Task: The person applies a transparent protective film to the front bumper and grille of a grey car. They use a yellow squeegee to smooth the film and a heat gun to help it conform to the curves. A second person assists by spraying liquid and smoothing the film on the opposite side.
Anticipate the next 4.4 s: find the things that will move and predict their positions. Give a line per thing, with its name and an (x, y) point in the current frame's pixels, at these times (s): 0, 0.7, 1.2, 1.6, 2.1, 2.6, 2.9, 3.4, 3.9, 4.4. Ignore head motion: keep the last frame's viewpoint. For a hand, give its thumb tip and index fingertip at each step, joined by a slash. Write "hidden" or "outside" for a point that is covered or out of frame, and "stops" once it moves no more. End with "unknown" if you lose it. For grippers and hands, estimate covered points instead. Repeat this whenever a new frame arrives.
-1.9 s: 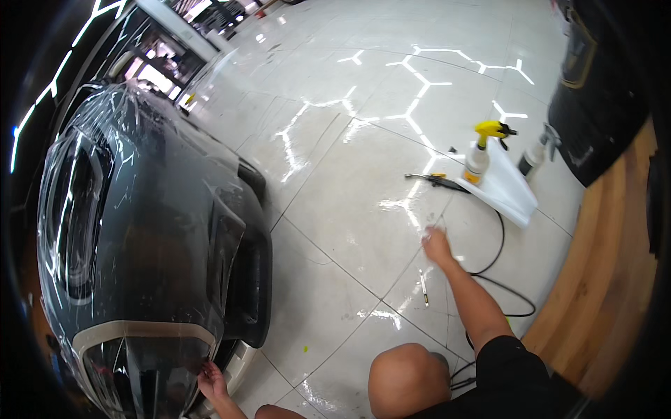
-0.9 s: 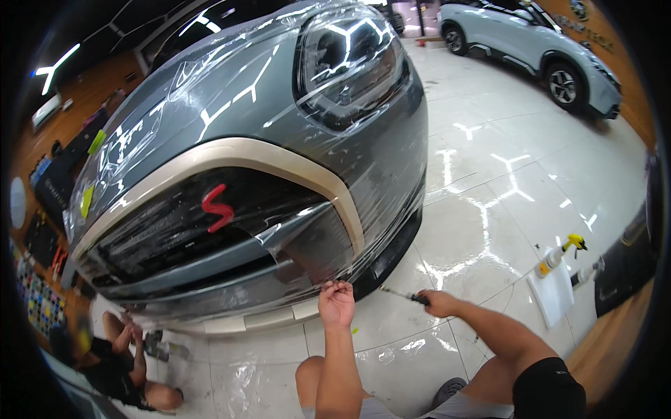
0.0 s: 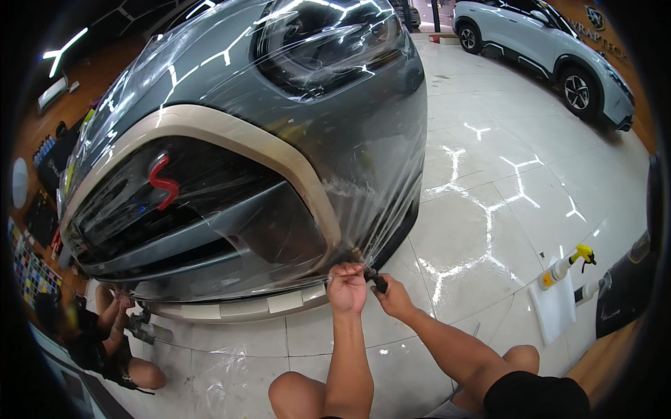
black spray wand with hose: (373, 275) (367, 276) (367, 282) (371, 279) (358, 280) (358, 283) (360, 284) (376, 269) (388, 305) (328, 348)
transparent protective film: (267, 199) (252, 209) (247, 224) (230, 237) (230, 235) (238, 237) (231, 223) (266, 203) (243, 209) (283, 205)
left hand: (346, 273)/(342, 275) (339, 276)/(334, 276) (327, 285)/(321, 282) (314, 289)/(307, 288) (310, 288)/(306, 288) (321, 292)/(316, 291) (311, 292)/(305, 287) (355, 273)/(350, 272) (348, 262)/(349, 256) (304, 359)/(304, 353)
right hand: (374, 289)/(378, 279) (366, 285)/(369, 275) (370, 289)/(371, 277) (377, 285)/(375, 271) (369, 288)/(367, 273) (366, 287)/(362, 275) (371, 291)/(367, 277) (374, 281)/(380, 270) (396, 308)/(394, 299) (345, 352)/(338, 340)

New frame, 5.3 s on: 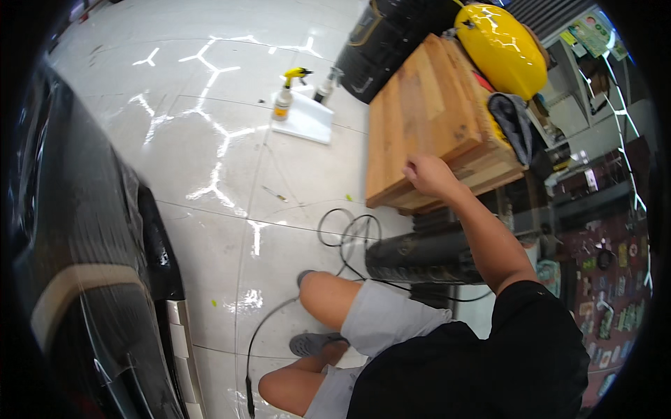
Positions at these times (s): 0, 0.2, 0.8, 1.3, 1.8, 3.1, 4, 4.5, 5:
black spray wand with hose: (250, 400) outside outside hidden hidden (203, 389) stops
black pressure sprayer tank: (425, 258) (441, 249) (428, 254) (409, 265) (310, 337) (286, 346) (369, 375) (391, 361) (396, 356)
left hand: (263, 414)/(251, 411) outside unknown
right hand: (406, 169)/(411, 165) (473, 221)/(481, 221) (447, 207)/(442, 211) (422, 267)/(422, 263) (364, 375)/(354, 367) (273, 398)/(250, 398) (410, 398)/(391, 391) (440, 365)/(432, 358) (276, 238)/(257, 238)

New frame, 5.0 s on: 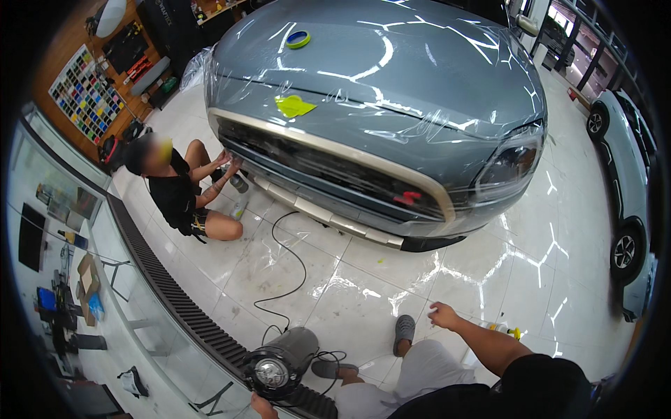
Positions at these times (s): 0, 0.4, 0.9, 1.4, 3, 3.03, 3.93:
transparent protective film: (346, 178) (346, 178) (346, 178) (378, 178) (389, 194) (387, 193) (402, 198)
left hand: (253, 391)/(255, 390) (305, 346)/(297, 340) (364, 269)/(363, 270) (391, 230)/(393, 228) (416, 238)/(416, 237) (417, 240)/(416, 239) (420, 244)/(418, 243)
right hand: (430, 318)/(430, 309) (458, 329)/(459, 325) (488, 193)/(488, 181) (437, 245)/(435, 240) (453, 232)/(453, 235) (454, 232)/(453, 235) (452, 238)/(450, 242)

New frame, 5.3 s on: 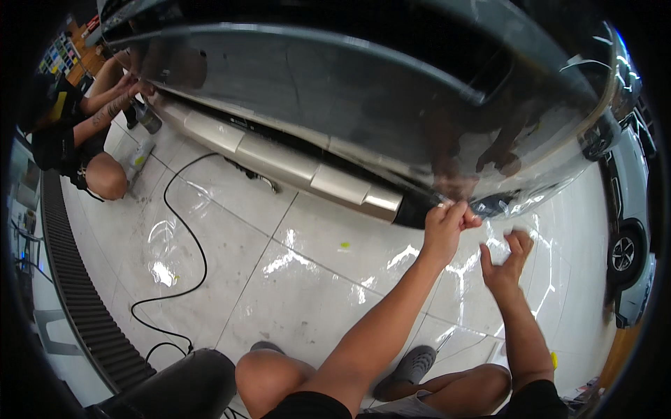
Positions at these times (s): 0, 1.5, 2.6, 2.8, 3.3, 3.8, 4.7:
transparent protective film: (388, 115) (354, 72) (420, 84) (419, 92) (417, 91) (404, 65) (401, 101)
left hand: (465, 202)/(468, 215) (392, 184)/(382, 173) (423, 210)/(433, 201) (426, 213)/(434, 201) (431, 208)/(436, 195) (431, 198)/(438, 186) (451, 208)/(450, 199)
right hand: (491, 240)/(504, 231) (467, 191)/(466, 186) (478, 213)/(481, 205) (479, 225)/(482, 216) (480, 218)/(481, 212) (480, 217)/(481, 207) (497, 210)/(491, 196)

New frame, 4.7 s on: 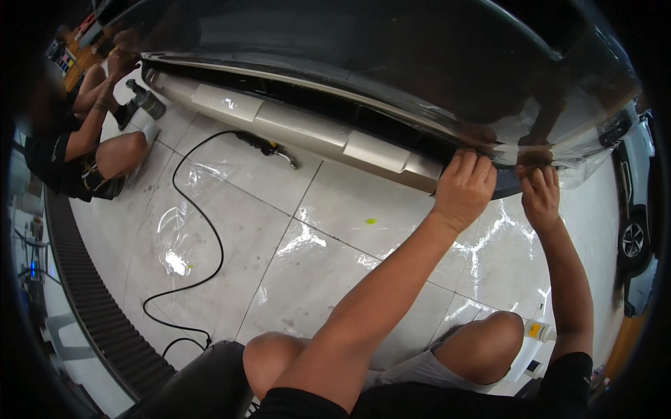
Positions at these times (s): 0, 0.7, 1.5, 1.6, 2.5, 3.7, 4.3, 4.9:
black spray wand with hose: (263, 145) (263, 145) (263, 145) (263, 145) (263, 145) (263, 145) (263, 145) (412, 247)
transparent protective film: (430, 68) (432, 64) (398, 29) (421, 31) (409, 48) (456, 66) (360, 61) (486, 82)
left hand: (486, 178)/(485, 168) (483, 181)/(492, 161) (496, 175)/(492, 151) (491, 171)/(487, 150) (492, 177)/(492, 159) (482, 179)/(495, 161) (301, 187)/(303, 179) (440, 271)/(442, 268)
right hand: (527, 180)/(522, 166) (511, 185)/(510, 167) (461, 188)/(446, 163) (396, 176)/(371, 149) (352, 135)/(348, 138) (512, 178)/(514, 169) (522, 175)/(521, 166) (516, 192)/(516, 178)

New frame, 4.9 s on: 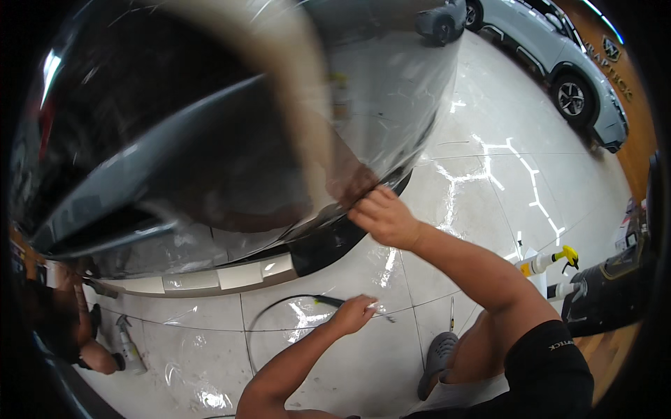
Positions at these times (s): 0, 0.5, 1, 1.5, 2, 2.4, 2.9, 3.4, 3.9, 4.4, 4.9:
black spray wand with hose: (339, 304) (383, 302) (418, 298) (426, 273) (423, 230) (390, 240) (394, 217) (391, 222) (392, 220) (391, 213) (392, 226)
transparent protective film: (273, 162) (269, 126) (267, 161) (265, 166) (240, 152) (244, 157) (237, 170) (239, 165) (242, 169) (244, 167) (242, 174)
left hand: (371, 310)/(373, 305) (323, 229)/(327, 221) (330, 227)/(329, 214) (342, 230)/(342, 223) (341, 224)/(337, 219) (348, 224)/(343, 231) (344, 222)/(350, 236) (358, 226)/(352, 233) (353, 226)/(352, 236) (357, 228)/(354, 237) (369, 232)/(356, 235)
right hand: (367, 225)/(355, 215) (360, 236)/(357, 227) (406, 307)/(405, 315) (434, 267)/(433, 267) (427, 242)/(424, 226) (397, 251)/(391, 231) (395, 227)/(391, 209) (391, 229)/(386, 211) (394, 225)/(391, 208) (390, 225)/(384, 208) (398, 235)/(390, 215)

